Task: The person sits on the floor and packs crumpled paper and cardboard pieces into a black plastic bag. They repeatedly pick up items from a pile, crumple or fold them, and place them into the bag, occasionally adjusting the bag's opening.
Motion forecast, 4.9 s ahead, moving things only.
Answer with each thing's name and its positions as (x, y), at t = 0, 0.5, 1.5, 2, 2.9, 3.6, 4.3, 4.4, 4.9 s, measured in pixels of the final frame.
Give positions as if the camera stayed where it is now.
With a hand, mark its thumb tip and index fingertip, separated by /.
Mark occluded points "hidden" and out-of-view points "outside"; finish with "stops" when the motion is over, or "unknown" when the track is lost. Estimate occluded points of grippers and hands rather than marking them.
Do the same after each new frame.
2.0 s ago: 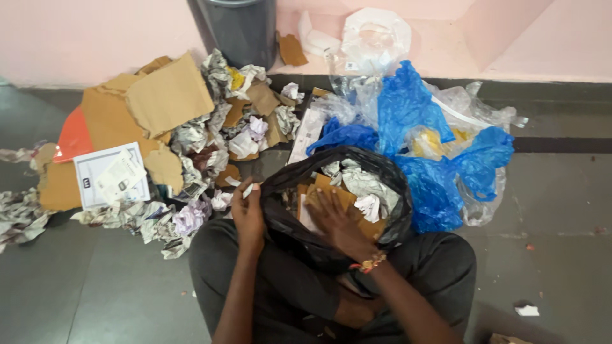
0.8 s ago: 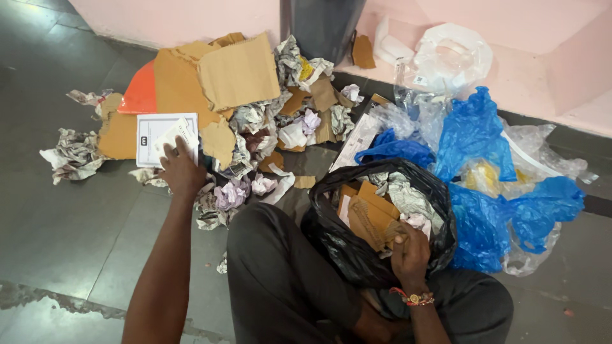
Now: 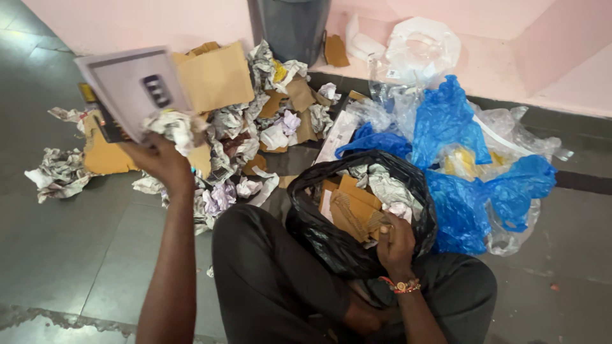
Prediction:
black plastic bag: (361, 216) (369, 235) (373, 226) stops
white card with m logo: (134, 93) (337, 156) (365, 208) (371, 218) stops
green and black packaging card: (100, 115) (283, 144) (271, 155) (294, 159) (372, 212) (315, 203) (400, 208) (423, 205) (467, 222)
crumpled newspaper wad: (174, 129) (307, 191) (282, 188) (307, 190) (390, 250) (368, 251) (356, 222) stops
left hand: (153, 132)/(122, 124) (292, 178)/(287, 159) (253, 172)/(263, 166) (276, 170)/(287, 166) (362, 225)/(357, 209) (294, 206)/(296, 200) (375, 212)/(371, 197) (365, 201)/(358, 180) (329, 176)/(306, 161)
right hand: (384, 224)/(386, 213) (385, 226)/(394, 211) (401, 221)/(402, 218) (403, 233)/(413, 223) (378, 241)/(385, 213) (367, 240)/(358, 243) (403, 223)/(398, 216) (425, 226)/(420, 220) (469, 242)/(463, 228)

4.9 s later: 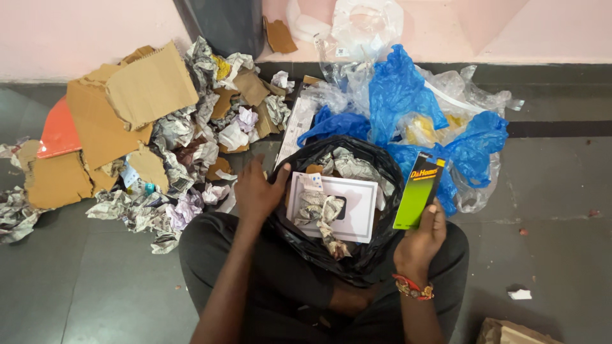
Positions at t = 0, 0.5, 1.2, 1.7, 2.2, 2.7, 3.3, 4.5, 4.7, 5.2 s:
black plastic bag: (337, 210) (329, 209) (323, 205) (324, 204) (319, 207) (324, 208) (326, 205) stops
green and black packaging card: (420, 191) (344, 207) (332, 206) (332, 206) (332, 206) (332, 206) hidden (334, 211) (337, 214) (338, 215)
small white label slip: (310, 183) (310, 183) (310, 183) (299, 180) (394, 119) hidden hidden hidden hidden hidden
brown printed paper: hidden hidden hidden hidden hidden hidden hidden (202, 149) (211, 140) (236, 134)
crumpled newspaper sheet: hidden hidden hidden hidden hidden hidden hidden (171, 139) (169, 141) (189, 150)
left hand: (287, 167)/(262, 156) (260, 157)/(261, 154) (252, 162)/(255, 160) (258, 163)/(261, 162) (258, 163)/(263, 166) (263, 164)/(261, 163) (253, 165)/(252, 164) (198, 150)/(167, 142) (199, 149)/(183, 146) (207, 159)/(202, 156)
right hand: (432, 207)/(424, 195) (357, 204)/(356, 194) (293, 215)/(283, 196) (306, 187)/(316, 177) (399, 131)/(399, 129) (323, 196)/(329, 176) (299, 219)/(304, 184) (348, 205)/(352, 196) stops

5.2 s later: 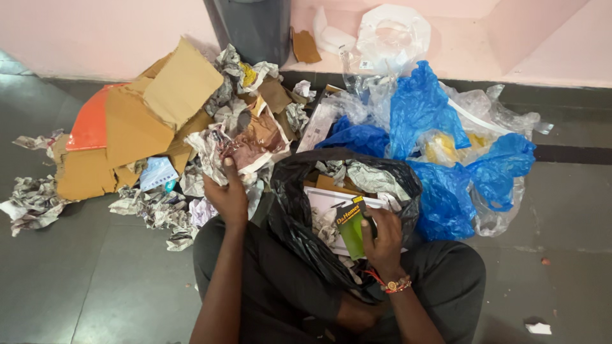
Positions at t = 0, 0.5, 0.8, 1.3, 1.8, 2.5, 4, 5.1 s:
green and black packaging card: (355, 227) (370, 244) stops
brown printed paper: (258, 139) (304, 169) (311, 166) (390, 183) (350, 176) (345, 197) stops
crumpled newspaper sheet: (212, 151) (248, 151) (272, 163) (227, 167) (238, 170) (229, 199) (340, 192) (369, 167)
small cardboard scrap: hidden hidden hidden hidden hidden hidden (229, 189) (388, 212)
left hand: (229, 161)/(224, 158) (265, 178)/(257, 173) (271, 194)/(260, 177) (227, 169)/(219, 163) (228, 178)/(206, 167) (199, 195)/(214, 174) (226, 180)/(209, 175) (382, 212)/(380, 174)
right hand: (365, 220)/(368, 211) (322, 204)/(352, 172) (312, 179)/(319, 149) (386, 193)/(397, 175) (364, 180)/(366, 166) (235, 208)/(241, 175) (326, 215)/(331, 188) (415, 210)/(409, 208)

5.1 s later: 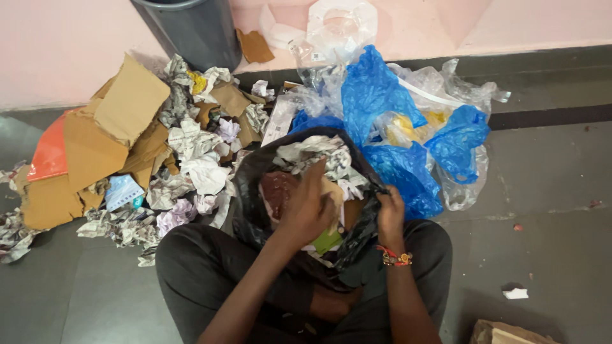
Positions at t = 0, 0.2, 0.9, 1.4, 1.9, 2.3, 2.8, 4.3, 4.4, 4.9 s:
black plastic bag: (311, 205) (310, 209) (327, 206) (316, 200) (319, 196) (321, 195) (323, 197) (320, 198) (317, 199) (313, 201)
crumpled newspaper sheet: (311, 155) (311, 154) (327, 178) (327, 166) (324, 165) (325, 162) (315, 162) stops
small cardboard scrap: (330, 196) (329, 220) stops
left hand: (330, 197)/(321, 160) (342, 187)/(336, 156) (351, 220)/(348, 189) (349, 213)/(345, 183) (356, 213)/(340, 185) (357, 211)/(342, 182) (351, 194)/(349, 185) (274, 241)/(266, 224) (265, 224)/(260, 210) (227, 173)/(223, 168)
right hand: (380, 193)/(375, 191) (401, 194)/(397, 190) (418, 193)/(420, 187) (365, 162)/(368, 154) (393, 171)/(392, 160) (389, 171)/(396, 167) (374, 187)/(414, 176) (409, 210)/(418, 191) (383, 223)/(394, 193) (366, 246)/(365, 227)

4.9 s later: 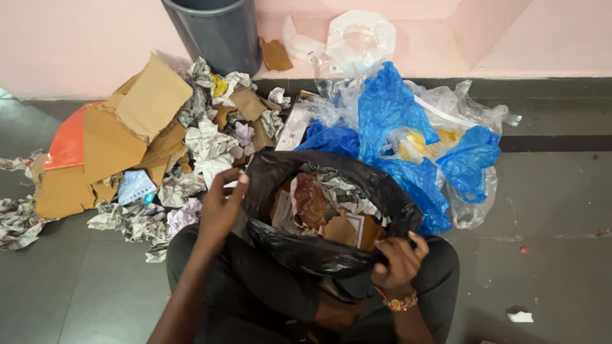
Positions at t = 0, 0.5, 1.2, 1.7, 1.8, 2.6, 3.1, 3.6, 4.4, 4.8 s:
black plastic bag: (331, 214) (332, 211) (332, 211) (332, 211) (332, 211) (332, 211) (321, 209) (278, 207) stops
crumpled white paper sheet: (214, 169) (224, 171) (213, 177) (240, 249) (273, 272) (301, 211) stops
crumpled newspaper piece: (209, 140) (209, 140) (209, 140) (209, 140) (209, 140) (217, 150) (229, 154) (229, 163) (396, 194) (340, 218)
crumpled colour-printed newspaper: hidden hidden hidden (239, 168) (239, 168) (239, 168) (239, 168) (239, 168) (239, 168) (232, 150)
left hand: (244, 181)/(240, 175) (244, 173)/(211, 146) (195, 181)/(199, 171) (255, 223)/(269, 218) (279, 237)/(294, 232) (226, 149)/(195, 140) (235, 164)/(222, 142) (210, 167)/(213, 152) (203, 140)/(205, 143) (262, 176)/(238, 139)
right hand: (380, 261)/(378, 242) (436, 256)/(446, 238) (418, 246)/(431, 232) (307, 271)/(318, 243) (281, 279)/(290, 241) (356, 213)/(353, 196) (381, 206)/(374, 201) (312, 204)/(317, 183) (381, 199)/(387, 199) (346, 227)/(345, 194)

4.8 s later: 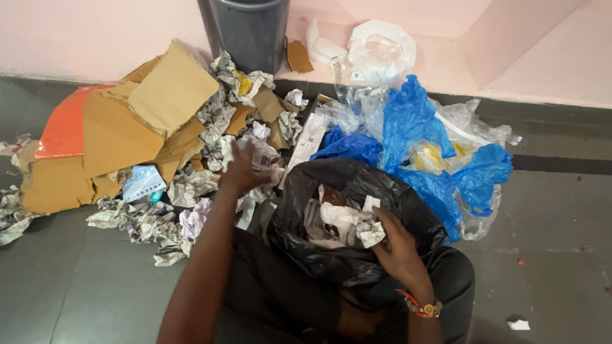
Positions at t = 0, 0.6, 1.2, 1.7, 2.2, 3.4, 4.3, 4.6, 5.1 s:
crumpled newspaper piece: (369, 232) (370, 255) (372, 261) (372, 261) (372, 261) (372, 261) hidden hidden hidden
crumpled colour-printed newspaper: (256, 155) (264, 141) (288, 198) (384, 206) (314, 238) hidden hidden hidden hidden
crumpled whitish paper scrap: hidden (274, 169) (274, 169) (274, 169) (274, 167) (284, 231) (334, 239) (334, 241) (339, 239)
small white paper ball: hidden hidden (245, 162) (245, 162) (245, 162) (245, 162) (274, 161) (271, 163) (268, 140)
left hand: (271, 181)/(248, 141) (261, 155)/(254, 145) (282, 201)/(298, 176) (235, 139)/(228, 138) (279, 192)/(272, 175) (253, 185)/(299, 174) (272, 172)/(263, 147) (271, 184)/(273, 167) (274, 152)/(267, 146)
right hand: (371, 241)/(373, 209) (389, 241)/(379, 217) (281, 225)/(284, 185) (385, 209)/(398, 195) (314, 256)/(312, 237) (291, 237)/(289, 217) (335, 256)/(349, 216) (339, 256)/(339, 222) (351, 270)/(359, 225)

